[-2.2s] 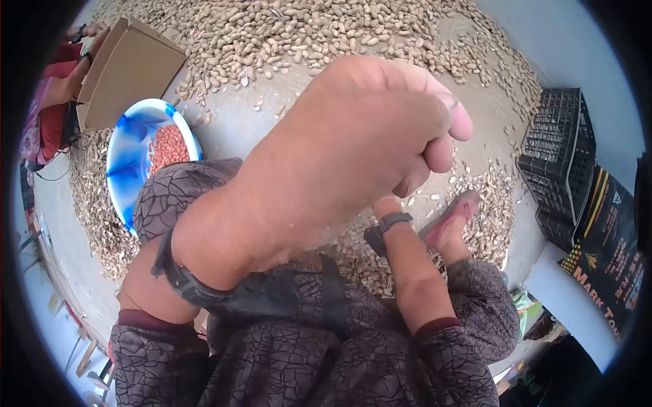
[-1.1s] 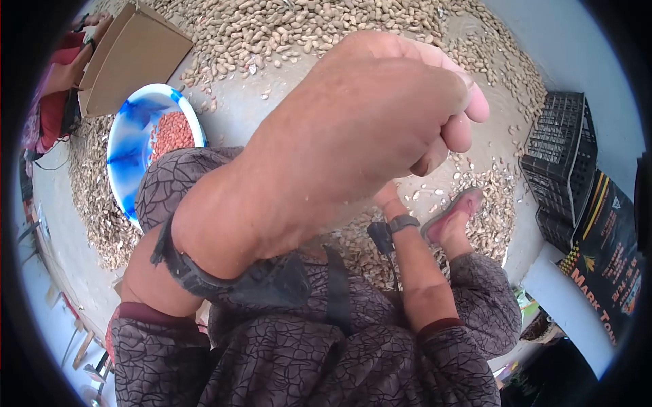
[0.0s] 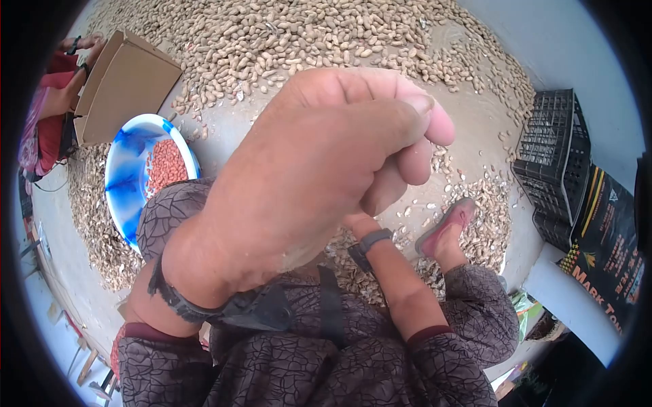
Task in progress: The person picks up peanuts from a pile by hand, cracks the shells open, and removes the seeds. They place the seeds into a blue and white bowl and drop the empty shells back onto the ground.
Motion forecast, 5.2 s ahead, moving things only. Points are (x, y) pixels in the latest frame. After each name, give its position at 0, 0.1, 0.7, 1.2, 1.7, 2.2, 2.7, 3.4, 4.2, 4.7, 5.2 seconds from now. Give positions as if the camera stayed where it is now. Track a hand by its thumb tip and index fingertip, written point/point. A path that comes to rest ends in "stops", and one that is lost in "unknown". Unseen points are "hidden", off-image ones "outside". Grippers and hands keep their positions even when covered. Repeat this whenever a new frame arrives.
tan peanut pod: hidden hidden hidden (423, 174) (471, 218) (468, 256) (475, 265) (489, 253) (466, 260) (456, 246) (460, 237)
left hand: (413, 100)/(442, 127) (414, 107)/(439, 130) (424, 105)/(438, 126) (430, 139)/(437, 151) (472, 217)/(469, 219) (475, 261)/(483, 256) (481, 266)/(488, 260) (481, 265)/(490, 237) (459, 260)/(456, 255) (447, 223)/(446, 241) (449, 225)/(451, 234)
right hand: (340, 203)/(342, 198) (333, 205)/(337, 205) (370, 201)/(361, 195) (430, 181)/(419, 167) (481, 220)/(465, 222) (470, 269)/(457, 239) (484, 288)/(462, 243) (508, 260)/(473, 250) (494, 255)/(480, 262) (466, 267)/(470, 261) (484, 243)/(468, 242)

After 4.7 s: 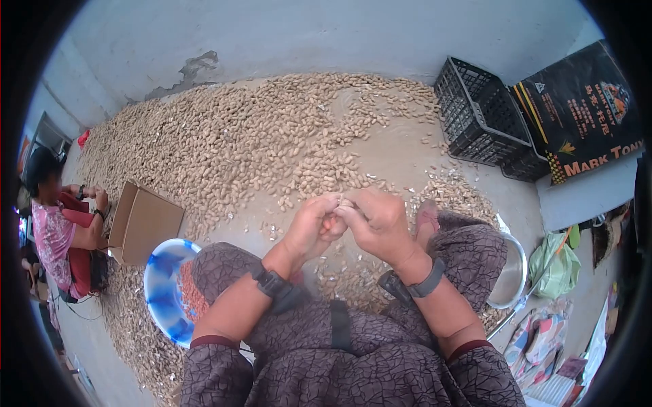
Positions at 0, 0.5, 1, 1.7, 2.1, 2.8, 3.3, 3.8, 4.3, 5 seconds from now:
tan peanut pod: (342, 203) (348, 200) (338, 207) (350, 206) (343, 203) (346, 210) (349, 209) (340, 206) (339, 206) (377, 195)
left hand: (334, 197)/(344, 208) (334, 197)/(346, 204) (337, 211)/(338, 208) (349, 212)/(352, 208) (341, 211)/(343, 203) (342, 215)/(346, 214) (344, 205)/(345, 207) (326, 192)/(339, 189) (329, 195)/(341, 193) (368, 190)/(375, 202)
right hand: (348, 206)/(351, 203) (362, 192)/(355, 199) (345, 203)/(343, 211) (352, 200)/(356, 207) (347, 203)/(350, 204) (352, 207)/(352, 211) (354, 204)/(354, 212) (352, 221)/(352, 230) (345, 205)/(344, 215) (390, 190)/(385, 195)

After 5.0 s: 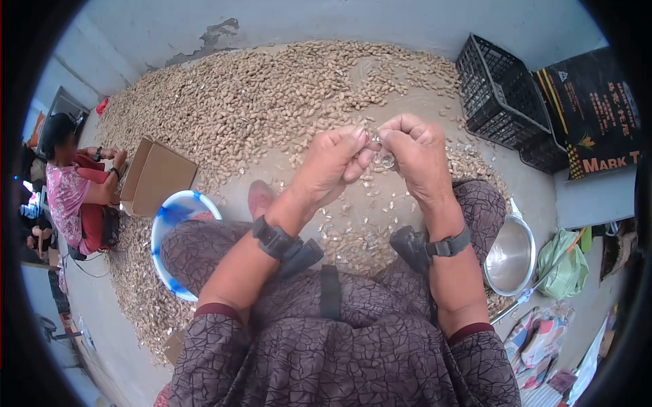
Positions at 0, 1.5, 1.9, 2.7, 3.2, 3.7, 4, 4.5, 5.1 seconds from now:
tan peanut pod: (373, 137) (368, 142) (373, 147) (377, 148) (381, 156) hidden hidden hidden hidden
left hand: (363, 131)/(371, 145) (362, 143)/(376, 146) (357, 133)/(370, 135) (370, 144)/(381, 149) (360, 133)/(373, 141) (390, 153)/(399, 156) (369, 142)/(374, 152) (363, 141)/(376, 153) (372, 141)/(388, 143)
right hand: (387, 133)/(382, 138) (374, 145)/(377, 146) (382, 142)/(383, 161) (383, 148)/(378, 151) (393, 132)/(377, 143) (385, 117)/(371, 149) (380, 121)/(368, 144) (376, 143)/(378, 147) (367, 146)/(372, 138)

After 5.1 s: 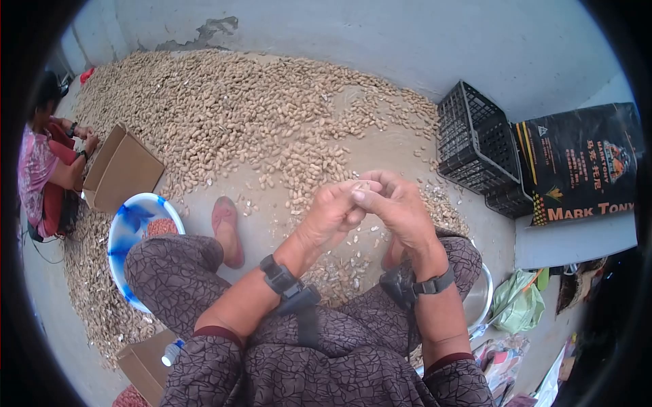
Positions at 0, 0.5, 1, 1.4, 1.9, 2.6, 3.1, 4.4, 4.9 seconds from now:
left hand: (363, 186)/(377, 189) (349, 180)/(376, 198) (348, 185)/(378, 190) (361, 189)/(380, 187) (353, 185)/(379, 191) (352, 184)/(362, 183) (354, 186)/(364, 188) (347, 174)/(365, 172) (350, 175)/(365, 172)
right hand: (359, 191)/(361, 182) (357, 196)/(345, 194) (362, 188)/(352, 185) (359, 193)/(347, 188) (359, 190)/(348, 187) (366, 185)/(361, 183) (364, 189)/(361, 188) (376, 187)/(367, 189) (357, 191)/(356, 185)

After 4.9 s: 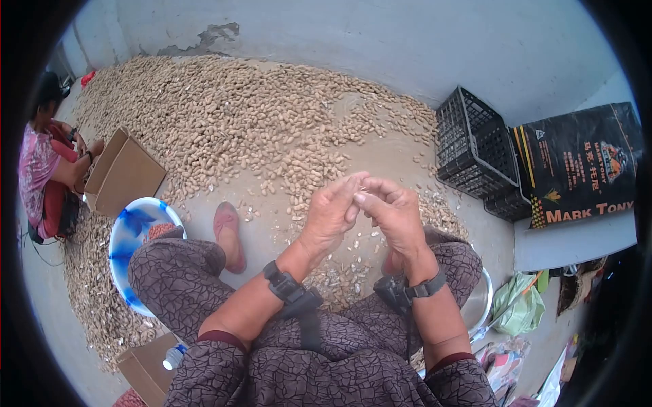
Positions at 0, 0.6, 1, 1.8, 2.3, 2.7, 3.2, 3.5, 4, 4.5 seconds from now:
left hand: (352, 181)/(366, 178) (358, 187)/(360, 198) (355, 184)/(356, 195) (347, 182)/(357, 193) (355, 190)/(366, 193) (363, 198)/(370, 196) (361, 205)/(360, 210) (360, 209)/(357, 215) (360, 192)/(366, 196) (363, 195)/(377, 198)
right hand: (359, 196)/(358, 190) (364, 199)/(370, 196) (355, 208)/(361, 199) (369, 197)/(366, 192) (379, 193)/(372, 183) (377, 197)/(372, 190) (375, 204)/(370, 199) (373, 207)/(368, 205) (371, 196)/(367, 191) (359, 209)/(351, 195)

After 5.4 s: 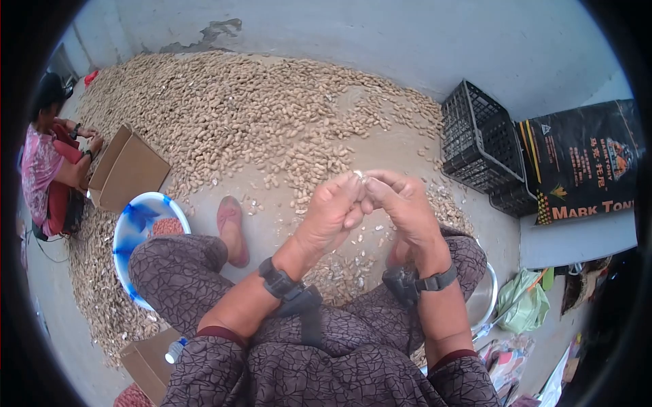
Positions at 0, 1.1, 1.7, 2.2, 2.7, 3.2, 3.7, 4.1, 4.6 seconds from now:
tan peanut pod: (361, 177) (363, 185) (358, 193) (355, 184) (366, 189) (363, 194) (362, 198) (363, 193) (366, 188)
left hand: (357, 175)/(376, 183) (359, 188)/(365, 199) (353, 181)/(362, 195) (341, 173)/(353, 182) (359, 184)/(357, 191) (357, 191)/(347, 202) (360, 200)/(343, 207) (357, 189)/(355, 203) (356, 183)/(360, 196)
right hand: (367, 185)/(358, 182) (367, 191)/(371, 200) (371, 198)/(370, 203) (361, 196)/(359, 193) (366, 197)/(370, 190) (362, 203)/(370, 201) (362, 206)/(368, 206) (363, 201)/(363, 204) (368, 194)/(366, 187)

